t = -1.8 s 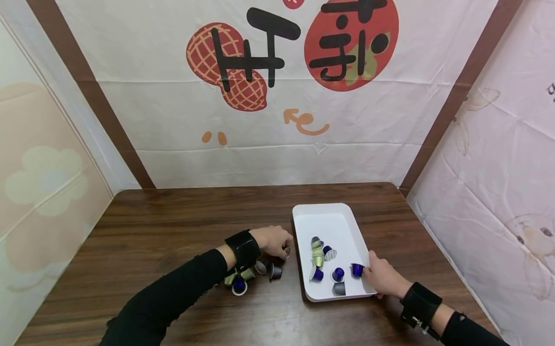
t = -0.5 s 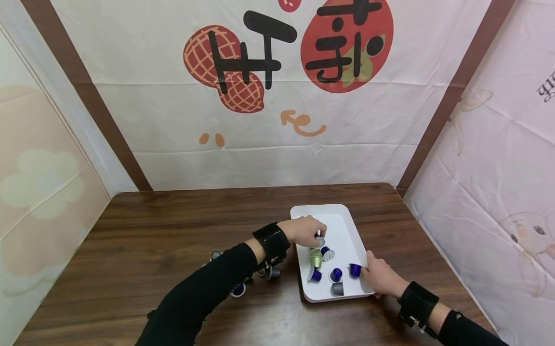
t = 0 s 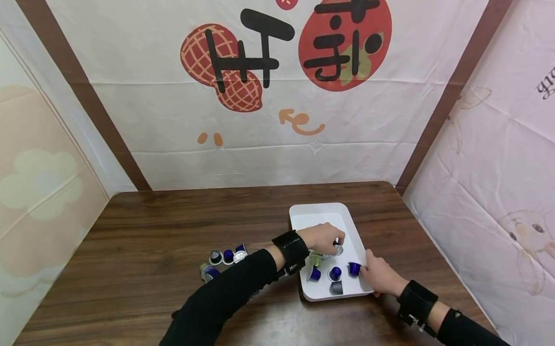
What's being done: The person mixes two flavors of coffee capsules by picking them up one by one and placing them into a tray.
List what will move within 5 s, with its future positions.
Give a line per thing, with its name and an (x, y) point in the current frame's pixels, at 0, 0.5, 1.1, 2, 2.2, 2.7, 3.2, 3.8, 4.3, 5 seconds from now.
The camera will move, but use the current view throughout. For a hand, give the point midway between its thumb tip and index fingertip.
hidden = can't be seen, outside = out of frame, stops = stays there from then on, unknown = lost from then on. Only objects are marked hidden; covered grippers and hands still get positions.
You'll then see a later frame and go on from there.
blue coffee capsule: (337, 247) (341, 261) stops
blue coffee capsule: (240, 248) (240, 248) (240, 248) (240, 248) (241, 247) (243, 245) (257, 233) (300, 227) (311, 230) (301, 243)
left hand: (326, 249) (329, 250) (276, 233) (234, 253) (233, 252) (234, 249) (250, 238) (293, 232) (302, 233) (277, 228)

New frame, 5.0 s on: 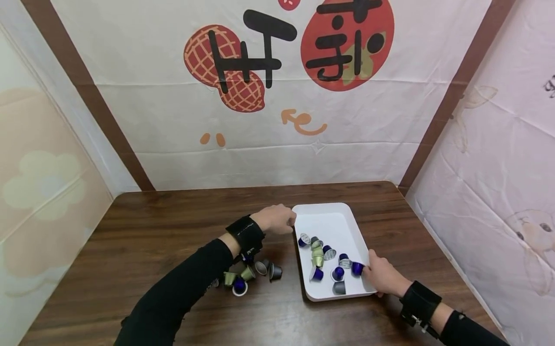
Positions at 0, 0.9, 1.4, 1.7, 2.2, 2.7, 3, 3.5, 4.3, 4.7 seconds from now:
blue coffee capsule: hidden (251, 254) (255, 247) (261, 239) (290, 228) (310, 231) (321, 232) (336, 237) (357, 260) (357, 260)
left hand: (280, 228) (242, 257) (244, 251) (250, 245) (279, 233) (300, 234) (311, 236) (325, 240) (277, 233) (238, 241)

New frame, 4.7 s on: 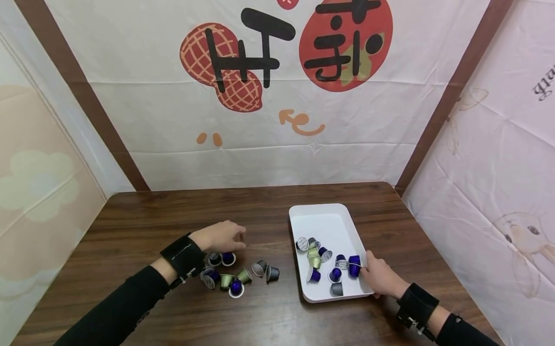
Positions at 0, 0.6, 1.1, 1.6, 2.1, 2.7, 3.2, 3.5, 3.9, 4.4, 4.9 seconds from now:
blue coffee capsule: (228, 259) (228, 259) (229, 257) (228, 256) (252, 236) (299, 226) (305, 231) stops
left hand: (235, 242) (226, 254) (225, 257) (221, 258) (244, 240) (291, 230) (296, 228) (286, 226) (249, 237) (211, 255) (201, 261)

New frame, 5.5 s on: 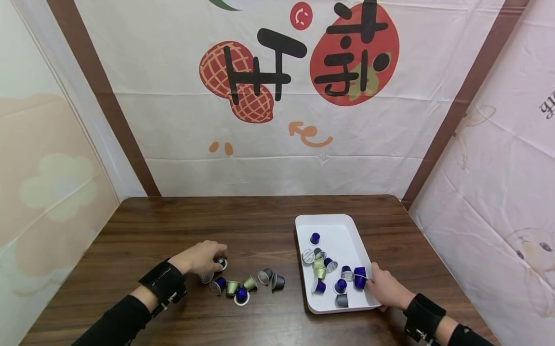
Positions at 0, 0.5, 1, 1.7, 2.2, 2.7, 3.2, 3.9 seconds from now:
gray coffee capsule: (221, 262) (233, 251) (271, 243) (316, 239) (330, 243) stops
left hand: (214, 263) (226, 252) (263, 245) (307, 240) (320, 245) (306, 245) (255, 251) (210, 268)

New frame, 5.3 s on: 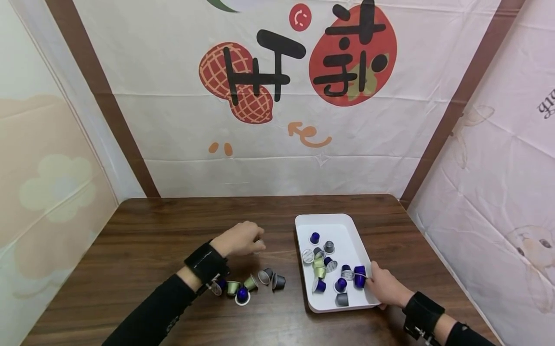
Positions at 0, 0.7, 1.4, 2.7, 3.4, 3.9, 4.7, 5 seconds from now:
green coffee capsule: (258, 239) (304, 235) (311, 234) (305, 240) stops
blue coffee capsule: (219, 286) (219, 286) (219, 286) (219, 286) (223, 273) (225, 262) (269, 244) (292, 248)
left hand: (251, 247) (295, 242) (302, 240) (219, 271) (216, 278) (220, 264) (264, 248) (285, 252)

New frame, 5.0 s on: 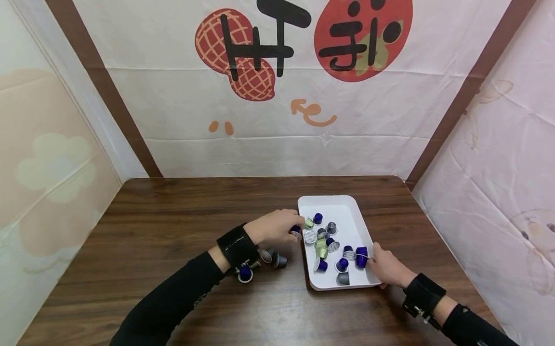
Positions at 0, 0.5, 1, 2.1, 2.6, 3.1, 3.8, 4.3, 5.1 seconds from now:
blue coffee capsule: (296, 232) (324, 244) (333, 256) stops
green coffee capsule: (235, 266) (235, 266) (235, 266) (235, 266) (238, 263) (240, 261) (233, 260) (252, 245) (303, 230)
left hand: (288, 236) (314, 247) (323, 255) (261, 244) (237, 264) (238, 267) (226, 264) (245, 250) (292, 234)

